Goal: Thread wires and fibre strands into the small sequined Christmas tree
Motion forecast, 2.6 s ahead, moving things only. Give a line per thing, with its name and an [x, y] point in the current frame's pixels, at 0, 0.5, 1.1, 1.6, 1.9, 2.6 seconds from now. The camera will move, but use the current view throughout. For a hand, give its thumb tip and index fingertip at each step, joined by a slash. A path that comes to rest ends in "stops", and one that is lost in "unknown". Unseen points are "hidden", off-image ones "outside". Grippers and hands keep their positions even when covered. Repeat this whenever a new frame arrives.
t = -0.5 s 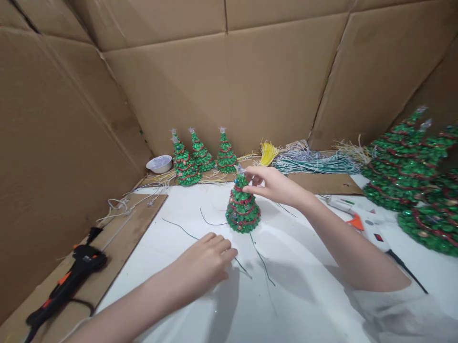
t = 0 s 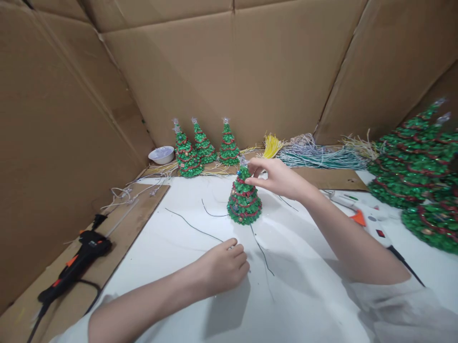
green and white LED wire: [206, 233] [205, 236] [206, 238] [206, 238] [189, 230] [185, 131]
left hand: [242, 262]/[237, 269] [245, 262]/[239, 268] [246, 263]/[239, 269] [246, 262]/[240, 266] [233, 236]/[230, 245] [159, 83]/[175, 96]
right hand: [246, 181]/[247, 178] [247, 179]/[248, 179] [246, 178]/[248, 176] [248, 179]/[248, 172] [246, 178]/[246, 171] [216, 187]/[213, 162]

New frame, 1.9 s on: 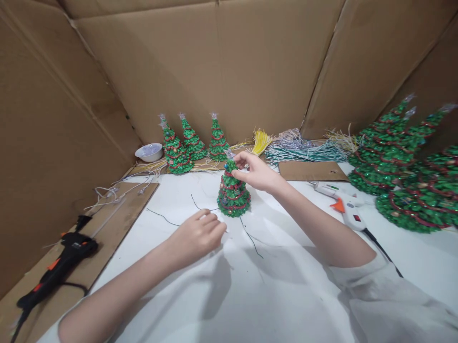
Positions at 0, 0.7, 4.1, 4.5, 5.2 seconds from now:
green and white LED wire: [177, 225] [167, 125] [313, 190] [325, 117] [305, 115]
left hand: [221, 229]/[219, 238] [131, 73]/[150, 88] unknown
right hand: [233, 173]/[233, 166] [197, 179]/[196, 156] [248, 153]/[246, 170] [277, 135]/[280, 128] [289, 120]/[284, 140]

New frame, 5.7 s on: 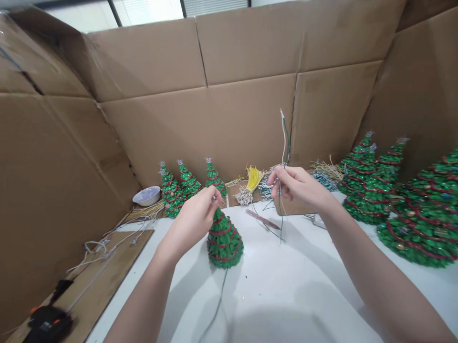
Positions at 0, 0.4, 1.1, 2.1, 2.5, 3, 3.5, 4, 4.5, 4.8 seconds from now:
green and white LED wire: [284, 162] [290, 168] [286, 169] [296, 181] [310, 219] [282, 232] [283, 237] [281, 244] [279, 256] [279, 252]
left hand: [216, 199]/[220, 206] [214, 199]/[219, 198] [212, 199]/[219, 201] [222, 223]/[222, 240] [222, 227]/[223, 243] [218, 233]/[222, 246] [214, 236]/[216, 233] [219, 240]/[212, 230] [221, 243]/[212, 231] [222, 245]/[209, 226]
right hand: [272, 166]/[270, 187] [273, 162]/[268, 182] [267, 172]/[263, 183] [262, 183]/[255, 196] [235, 210]/[236, 219] [234, 225]/[231, 229] [229, 216]/[225, 219] [229, 216]/[228, 218] [225, 218]/[226, 220] [223, 218]/[222, 218]

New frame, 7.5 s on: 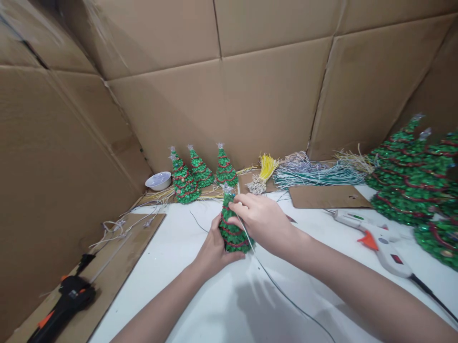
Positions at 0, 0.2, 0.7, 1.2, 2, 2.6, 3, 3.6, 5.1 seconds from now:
small sequined Christmas tree: [233, 230] [231, 229] [234, 229] [236, 229] [235, 225] [253, 242] [255, 241] [255, 239] [252, 235]
green and white LED wire: [276, 285] [259, 281] [281, 277] [285, 273] [286, 241] [319, 206] [310, 201] [327, 198] [294, 229]
left hand: [244, 254]/[223, 213] [244, 253]/[223, 212] [242, 253]/[221, 212] [245, 260]/[221, 213] [244, 257]/[224, 211] [263, 281]/[236, 225] [264, 283]/[238, 223] [262, 279]/[240, 220] [254, 270]/[234, 219]
right hand: [230, 218]/[234, 214] [233, 219]/[234, 214] [234, 205]/[240, 213] [234, 211]/[240, 219] [238, 198]/[243, 202] [241, 192]/[245, 198] [243, 187]/[246, 192] [245, 187]/[249, 189] [248, 187]/[252, 194]

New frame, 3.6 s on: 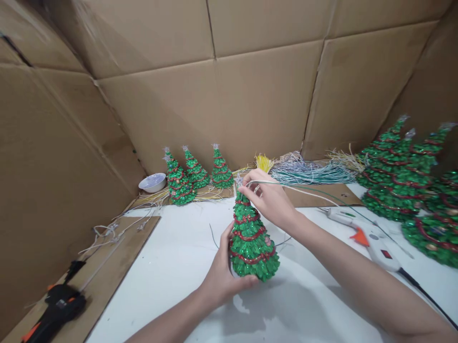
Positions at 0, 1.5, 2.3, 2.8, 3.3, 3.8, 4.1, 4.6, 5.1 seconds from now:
small sequined Christmas tree: [251, 240] [248, 236] [247, 234] [247, 229] [249, 234] [248, 236] [248, 237] [238, 239] [229, 237]
green and white LED wire: [321, 197] [289, 229] [295, 228] [302, 192] [288, 185] [261, 186] [261, 186] [264, 185] [266, 194]
left hand: [259, 280]/[236, 221] [250, 272]/[231, 220] [242, 258]/[232, 221] [234, 230]/[237, 219] [236, 223]/[241, 223] [238, 224]/[242, 225] [238, 223]/[243, 224] [229, 226]/[231, 231] [220, 229]/[218, 221]
right hand: [241, 187]/[244, 190] [244, 188]/[247, 194] [246, 186]/[249, 191] [246, 187]/[248, 194] [247, 194]/[252, 201] [244, 199]/[250, 204] [245, 201]/[250, 205] [244, 203]/[246, 206] [243, 206]/[250, 209]

